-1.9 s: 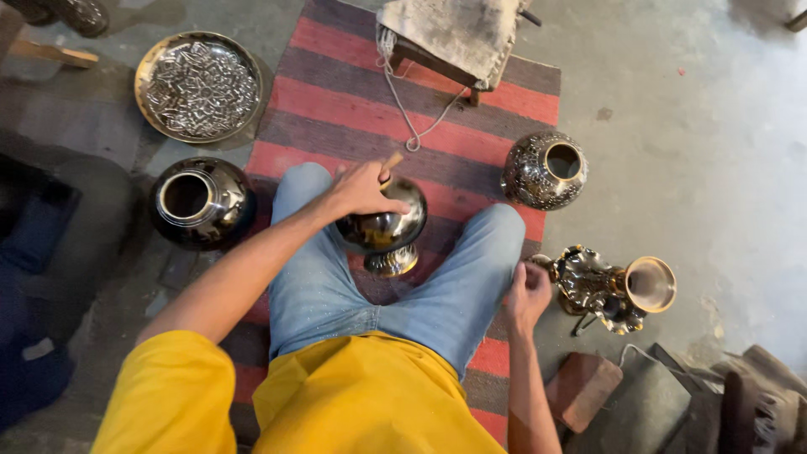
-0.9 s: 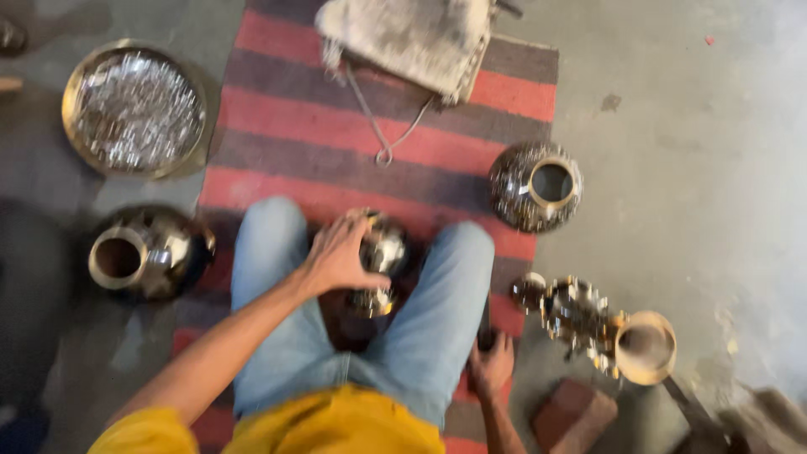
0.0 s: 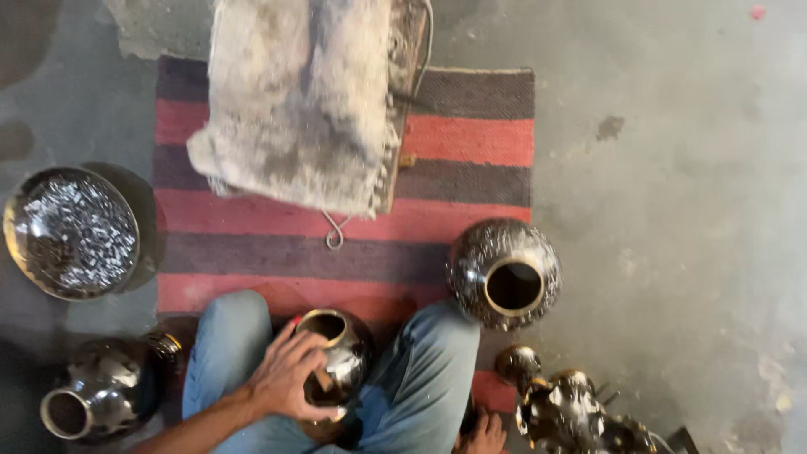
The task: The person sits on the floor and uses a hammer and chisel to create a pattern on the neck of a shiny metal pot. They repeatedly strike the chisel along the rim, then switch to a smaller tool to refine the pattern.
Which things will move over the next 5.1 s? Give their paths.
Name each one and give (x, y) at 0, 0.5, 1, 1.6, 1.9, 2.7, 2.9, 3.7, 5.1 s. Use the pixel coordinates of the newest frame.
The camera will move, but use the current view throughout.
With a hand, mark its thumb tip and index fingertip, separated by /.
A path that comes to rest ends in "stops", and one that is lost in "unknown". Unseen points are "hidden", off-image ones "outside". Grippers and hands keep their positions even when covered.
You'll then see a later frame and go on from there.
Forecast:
small round shiny metal pot: (328, 361) outside outside outside outside (284, 433) (285, 426) (296, 410) (302, 405)
wooden-handled engraving tool: hidden outside outside outside outside (292, 397) (315, 388) (346, 406) (323, 420)
left hand: (349, 417)/(333, 360) outside outside outside outside (296, 407)/(299, 389) (292, 449)/(288, 380) outside/(286, 386) outside/(290, 390)
right hand: (441, 391)/(486, 367) outside outside outside outside (288, 412)/(292, 386) (328, 383)/(328, 378) (331, 404)/(338, 404) (302, 414)/(301, 414)

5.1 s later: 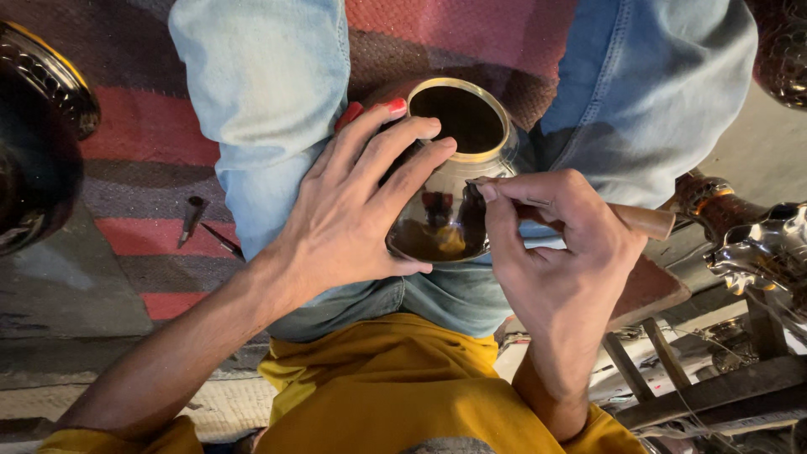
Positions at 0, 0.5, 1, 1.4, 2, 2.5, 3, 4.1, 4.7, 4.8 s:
small round shiny metal pot: (451, 177) (452, 178) (454, 179) (455, 182) (455, 187) (456, 193) (453, 197) (464, 167) (469, 165) (471, 165)
wooden-handled engraving tool: (580, 208) (581, 212) (577, 229) (575, 238) (557, 271) (550, 290) (537, 299) (591, 250) (595, 251) (597, 253)
left hand: (421, 266)/(448, 146) (419, 262)/(447, 145) (423, 262)/(449, 146) (426, 261)/(450, 145) (422, 261)/(448, 146) (423, 256)/(448, 149) (421, 268)/(441, 162) (425, 249)/(449, 191) (449, 248)/(449, 182) (445, 250)/(447, 179)
right hand: (498, 192)/(508, 192) (498, 198)/(507, 193) (496, 211)/(505, 209) (499, 221)/(503, 215) (488, 245)/(494, 246) (481, 255)/(490, 263) (475, 263)/(481, 275) (514, 210)/(526, 228) stops

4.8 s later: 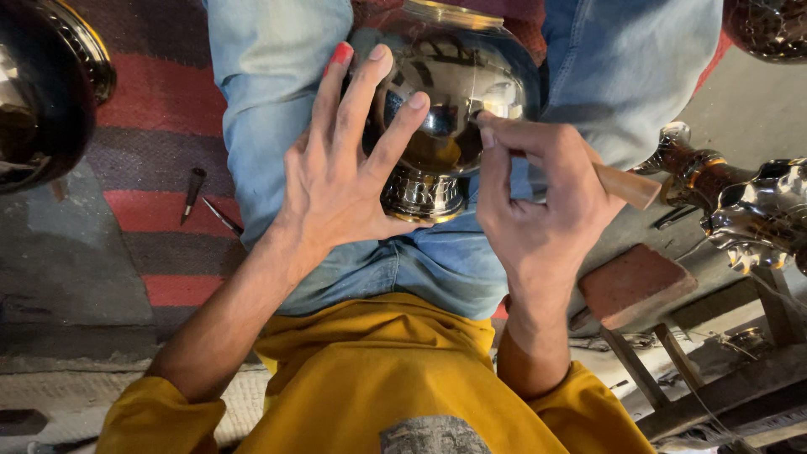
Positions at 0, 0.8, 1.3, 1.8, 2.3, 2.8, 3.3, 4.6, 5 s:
small round shiny metal pot: (451, 101) (454, 91) (458, 86) (457, 77) (459, 74) (460, 74) (461, 79) (453, 76) (451, 78)
wooden-handled engraving tool: (572, 161) (563, 175) (555, 180) (544, 186) (533, 194) (520, 202) (510, 210) (489, 220) (496, 216)
left hand: (434, 204)/(425, 99) (434, 192)/(419, 79) (434, 195)/(425, 65) (427, 199)/(426, 53) (428, 192)/(426, 49) (429, 187)/(425, 51) (420, 189)/(425, 57) (426, 182)/(425, 51) (426, 195)/(418, 58)
right hand: (494, 132)/(504, 134) (492, 133)/(503, 142) (494, 135)/(502, 149) (488, 138)/(497, 152) (484, 145)/(491, 159) (478, 153)/(483, 167) (475, 159)/(481, 175) (457, 165)/(462, 184) (463, 175)/(474, 189)

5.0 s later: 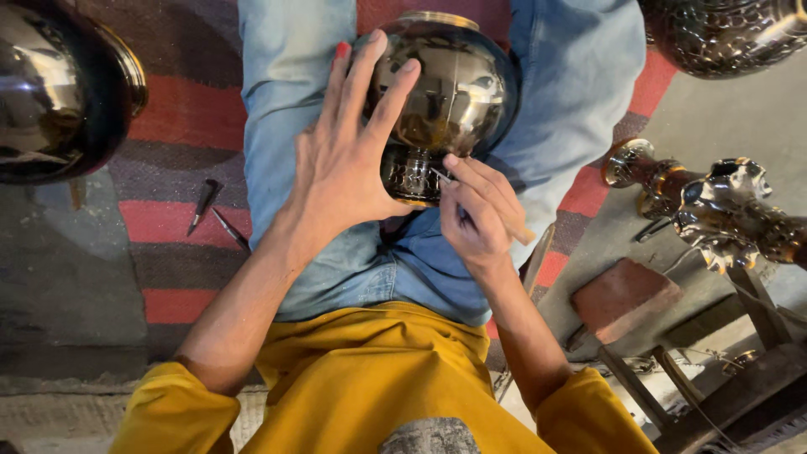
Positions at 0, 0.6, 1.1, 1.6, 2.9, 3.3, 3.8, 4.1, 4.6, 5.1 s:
small round shiny metal pot: (439, 93) (428, 118) (423, 145) (420, 142) (408, 143) stops
wooden-handled engraving tool: (483, 206) (623, 250) (563, 218) stops
metal divider compass: (653, 228) (653, 228) (651, 236) (664, 233) (445, 300) (411, 326) (410, 345) (412, 328) (453, 265) (534, 203)
left hand: (420, 194)/(412, 62) (425, 216)/(406, 91) (416, 227)/(457, 109) (428, 240)/(469, 146) (458, 305)/(448, 294) (441, 328)/(415, 329) (439, 341)/(407, 348) (433, 332)/(412, 332) (426, 279)/(416, 269) (405, 227)/(347, 149)
right hand: (452, 172)/(462, 179) (586, 215)/(603, 225) (630, 222)/(676, 217) (664, 206)/(677, 214) (445, 310)/(451, 300) (414, 345)/(421, 331) (410, 363)/(417, 354) (416, 339)/(426, 326) (470, 271)/(459, 253) (511, 209)/(553, 193)

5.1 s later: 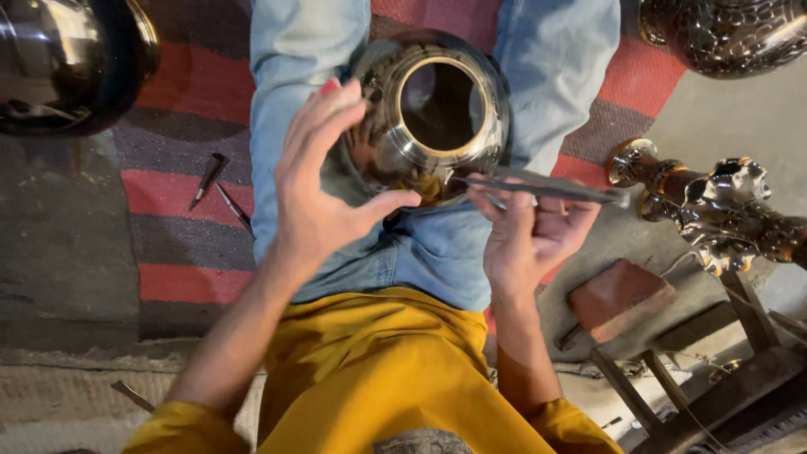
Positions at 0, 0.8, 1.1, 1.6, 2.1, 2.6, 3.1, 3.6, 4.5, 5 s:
metal divider compass: (545, 188) (533, 188) (535, 189) (510, 189) (461, 191) (465, 292) (425, 390) (417, 391) (562, 185) (534, 182)
left hand: (418, 203)/(367, 118) (408, 219)/(382, 104) (411, 219)/(385, 106) (409, 204)/(388, 109) (423, 192)/(397, 117) (433, 301)/(430, 280) (421, 400)/(411, 375) (421, 415)/(407, 383) (422, 225)/(399, 125) (416, 216)/(392, 86)
right hand: (522, 192)/(564, 178) (508, 192)/(558, 182) (512, 191)/(565, 183) (495, 187)/(522, 179) (475, 189)/(484, 176) (458, 302)/(475, 282) (414, 412)/(416, 396) (417, 422)/(416, 409) (533, 200)/(552, 186) (516, 188)/(538, 173)

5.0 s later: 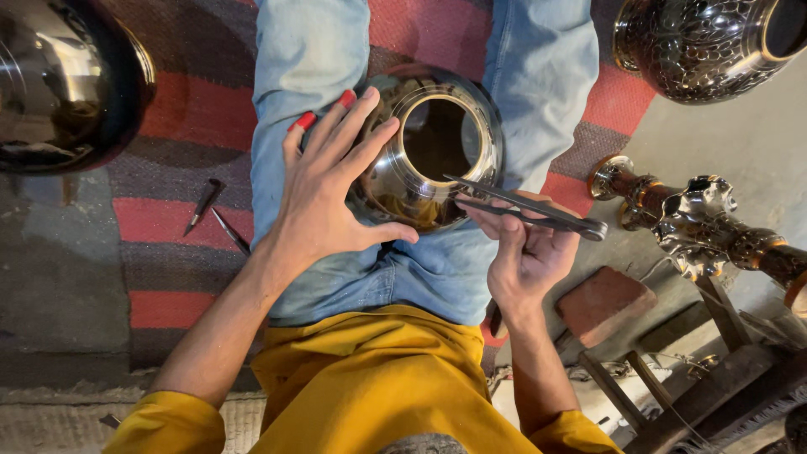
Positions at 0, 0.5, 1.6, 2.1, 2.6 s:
metal divider compass: (527, 208) (527, 208) (447, 216) (506, 202) (603, 92)
left hand: (416, 241)/(393, 121) (418, 242)/(393, 122) (407, 197)/(400, 119) (401, 230)/(395, 107) (413, 235)/(393, 131)
right hand: (510, 213)/(530, 199) (508, 214)/(526, 203) (476, 221)/(456, 198) (495, 207)/(501, 193) (583, 105)/(595, 99)

